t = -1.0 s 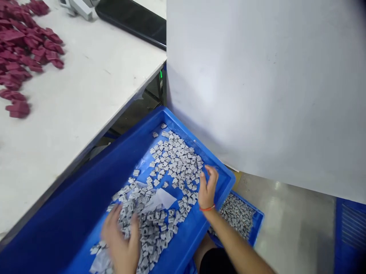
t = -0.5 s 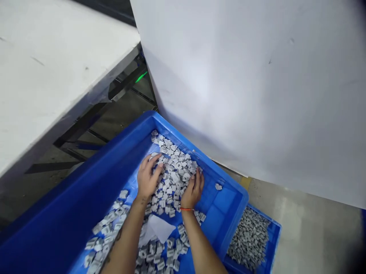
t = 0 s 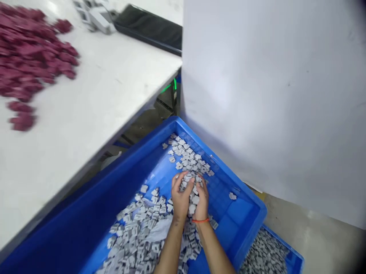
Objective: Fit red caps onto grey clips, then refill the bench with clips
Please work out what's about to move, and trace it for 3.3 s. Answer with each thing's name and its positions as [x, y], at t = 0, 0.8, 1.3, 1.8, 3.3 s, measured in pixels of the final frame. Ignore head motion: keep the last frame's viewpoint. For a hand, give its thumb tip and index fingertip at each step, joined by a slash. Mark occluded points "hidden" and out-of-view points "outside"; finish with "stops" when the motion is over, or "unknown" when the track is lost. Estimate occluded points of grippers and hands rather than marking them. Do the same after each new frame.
handful of grey clips: [190, 158] [190, 158] [190, 158] [190, 158] [173, 184]

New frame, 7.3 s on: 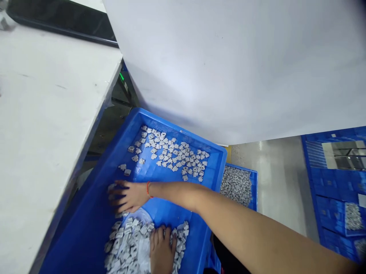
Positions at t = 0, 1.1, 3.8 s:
handful of grey clips: [174, 155] [171, 144] hidden
left hand: [171, 235]/[168, 229] [148, 155]/[140, 148] [134, 193]/[115, 186]
right hand: [122, 207]/[117, 207] [191, 162]/[195, 155] [196, 165]/[201, 160]

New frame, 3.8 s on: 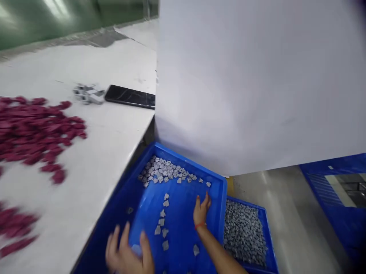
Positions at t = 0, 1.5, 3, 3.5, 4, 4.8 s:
handful of grey clips: [166, 172] [171, 191] hidden hidden hidden hidden
handful of grey clips: hidden hidden [170, 214] [170, 214] [170, 214] [174, 189]
left hand: [144, 218]/[128, 209] [169, 187]/[167, 189] unknown
right hand: [199, 193]/[203, 188] [174, 180]/[171, 184] unknown

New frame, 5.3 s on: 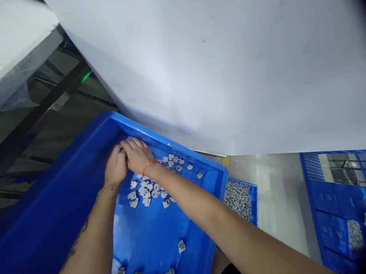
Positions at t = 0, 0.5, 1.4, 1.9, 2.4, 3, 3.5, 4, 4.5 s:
handful of grey clips: [149, 189] [156, 186] [156, 196] [155, 210] outside hidden hidden hidden hidden
left hand: [132, 150]/[133, 146] [146, 176]/[147, 165] [154, 198]/[148, 189] [147, 197]/[143, 191] outside/[110, 262] unknown
right hand: [126, 155]/[121, 146] [169, 175]/[167, 166] [164, 190]/[163, 182] [151, 191]/[147, 187] outside/[103, 269] unknown

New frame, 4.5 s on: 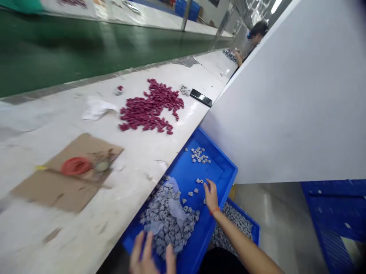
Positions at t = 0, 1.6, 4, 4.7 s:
thin white plastic sheet: [176, 210] [176, 210] hidden [170, 205]
handful of grey clips: [200, 156] [200, 172] hidden hidden
left hand: [170, 237]/[153, 224] [200, 172]/[196, 171] unknown
right hand: [203, 181]/[202, 177] [199, 168]/[200, 168] unknown

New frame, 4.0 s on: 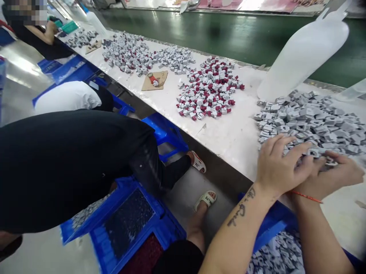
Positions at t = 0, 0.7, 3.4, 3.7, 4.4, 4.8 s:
handful of grey clips: hidden [264, 248] [264, 248] [268, 254] outside outside
left hand: [307, 160]/[307, 147] [309, 243]/[320, 228] outside outside outside [316, 237]/[314, 224]

